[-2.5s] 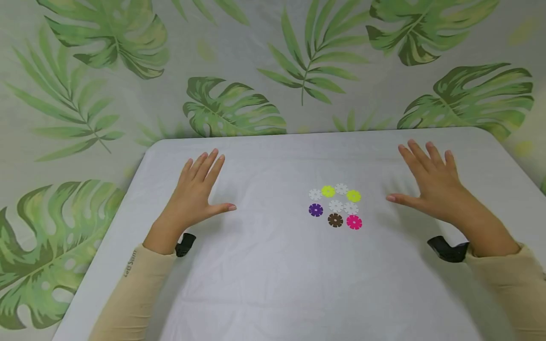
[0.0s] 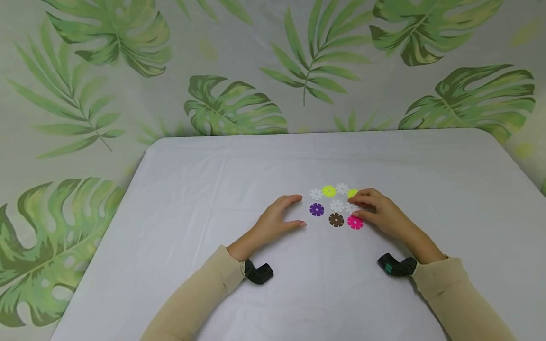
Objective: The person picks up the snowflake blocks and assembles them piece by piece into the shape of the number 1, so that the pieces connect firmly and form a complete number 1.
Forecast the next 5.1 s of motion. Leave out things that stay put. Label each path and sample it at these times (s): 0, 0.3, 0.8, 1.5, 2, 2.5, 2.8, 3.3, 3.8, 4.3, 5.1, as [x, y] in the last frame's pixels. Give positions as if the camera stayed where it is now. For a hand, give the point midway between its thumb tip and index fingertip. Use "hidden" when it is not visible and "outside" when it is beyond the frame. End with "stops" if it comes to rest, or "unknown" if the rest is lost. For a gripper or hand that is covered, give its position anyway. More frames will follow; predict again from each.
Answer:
purple snowflake block: [317, 209] [317, 209] [317, 209] [316, 208] [317, 201] [312, 185] [309, 175] [311, 176] [311, 179] stops
white snowflake block: [352, 207] [352, 207] [351, 207] [351, 203] [352, 198] [350, 183] [344, 174] [330, 169] [325, 173] stops
left hand: [307, 209] [315, 207] [321, 209] [323, 207] [324, 202] [319, 186] [315, 175] [318, 175] stops
right hand: [354, 208] [353, 208] [352, 207] [353, 201] [353, 198] [352, 183] [347, 175] [335, 171] [330, 177] stops

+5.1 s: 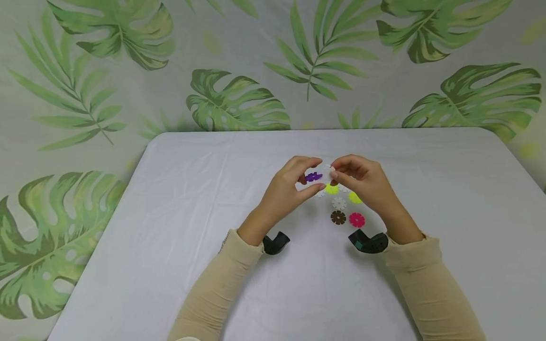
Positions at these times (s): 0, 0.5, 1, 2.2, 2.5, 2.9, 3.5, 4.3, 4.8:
purple snowflake block: [313, 177] [309, 178] [306, 176] stops
white snowflake block: [327, 173] [322, 176] [320, 174] stops
pink snowflake block: [357, 220] [357, 220] [357, 220] [357, 220] [357, 220] [357, 218] [359, 203] [354, 171] [336, 168]
right hand: [334, 173] [329, 174] [336, 169] [359, 211] [358, 217] [359, 219] [361, 204] [358, 174] [343, 172]

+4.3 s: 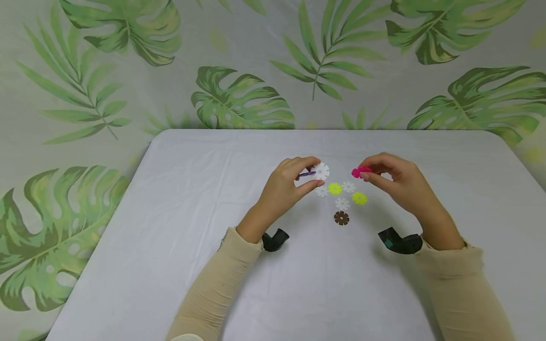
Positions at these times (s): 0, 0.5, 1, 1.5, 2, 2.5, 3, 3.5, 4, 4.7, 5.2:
purple snowflake block: [307, 173] [308, 175] [308, 175] [310, 177] [309, 176] [307, 179] [305, 182] [303, 185] [299, 181] stops
white snowflake block: [322, 171] [322, 173] [322, 174] [321, 176] [321, 175] [320, 176] [317, 178] [311, 182] [308, 178] stops
pink snowflake block: [361, 171] [343, 168] [336, 170] [335, 172] [333, 173] [334, 173] [330, 176] [323, 180] [321, 175] [317, 172] [317, 173]
right hand: [364, 175] [349, 172] [342, 174] [341, 175] [337, 176] [341, 173] [338, 174] [332, 178] [343, 173] [361, 188] [361, 196]

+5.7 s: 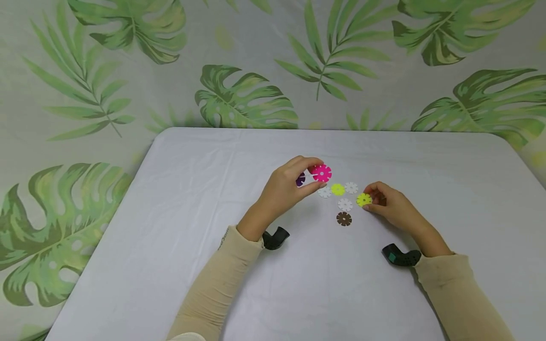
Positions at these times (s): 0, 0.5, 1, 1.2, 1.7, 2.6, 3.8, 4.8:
pink snowflake block: [322, 173] [321, 173] [320, 172] [321, 173] [320, 173] [322, 175] [317, 180] [309, 179]
yellow snowflake block: [364, 200] [366, 194] [365, 177] [361, 174] [346, 168] [337, 172] [331, 176] [324, 175]
right hand: [365, 199] [370, 192] [370, 178] [368, 174] [353, 170] [343, 174] [337, 176] [343, 174]

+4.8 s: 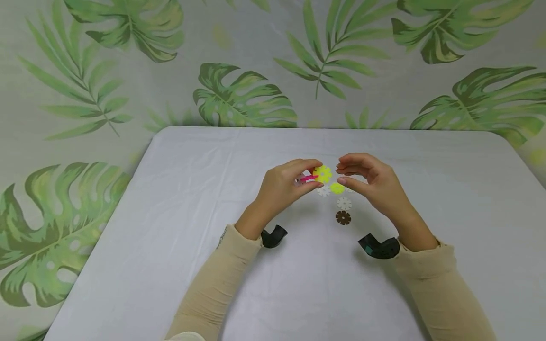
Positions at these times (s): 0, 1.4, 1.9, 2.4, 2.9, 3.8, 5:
white snowflake block: [344, 204] [344, 204] [346, 202] [352, 187] [351, 171] [336, 169] [331, 172]
right hand: [342, 173] [346, 201] [347, 199] [353, 185] [352, 170] [342, 171] [336, 172]

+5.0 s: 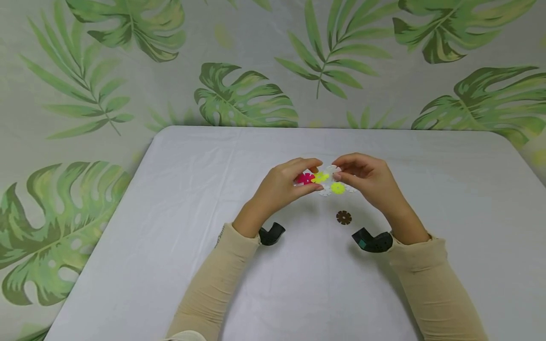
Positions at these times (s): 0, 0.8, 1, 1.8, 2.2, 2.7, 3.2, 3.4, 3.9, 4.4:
yellow snowflake block: [320, 177] [313, 181] [312, 179] [309, 177] stops
white snowflake block: [332, 172] [325, 177] [324, 175] [321, 173] stops
brown snowflake block: [344, 218] [344, 218] [344, 218] [344, 218] [344, 218] [344, 218] [344, 215] [346, 209] [348, 192] [342, 177]
right hand: [337, 172] [331, 175] [332, 174] [350, 190] [346, 205] [343, 216] [344, 215] [347, 208] [352, 192] [348, 178]

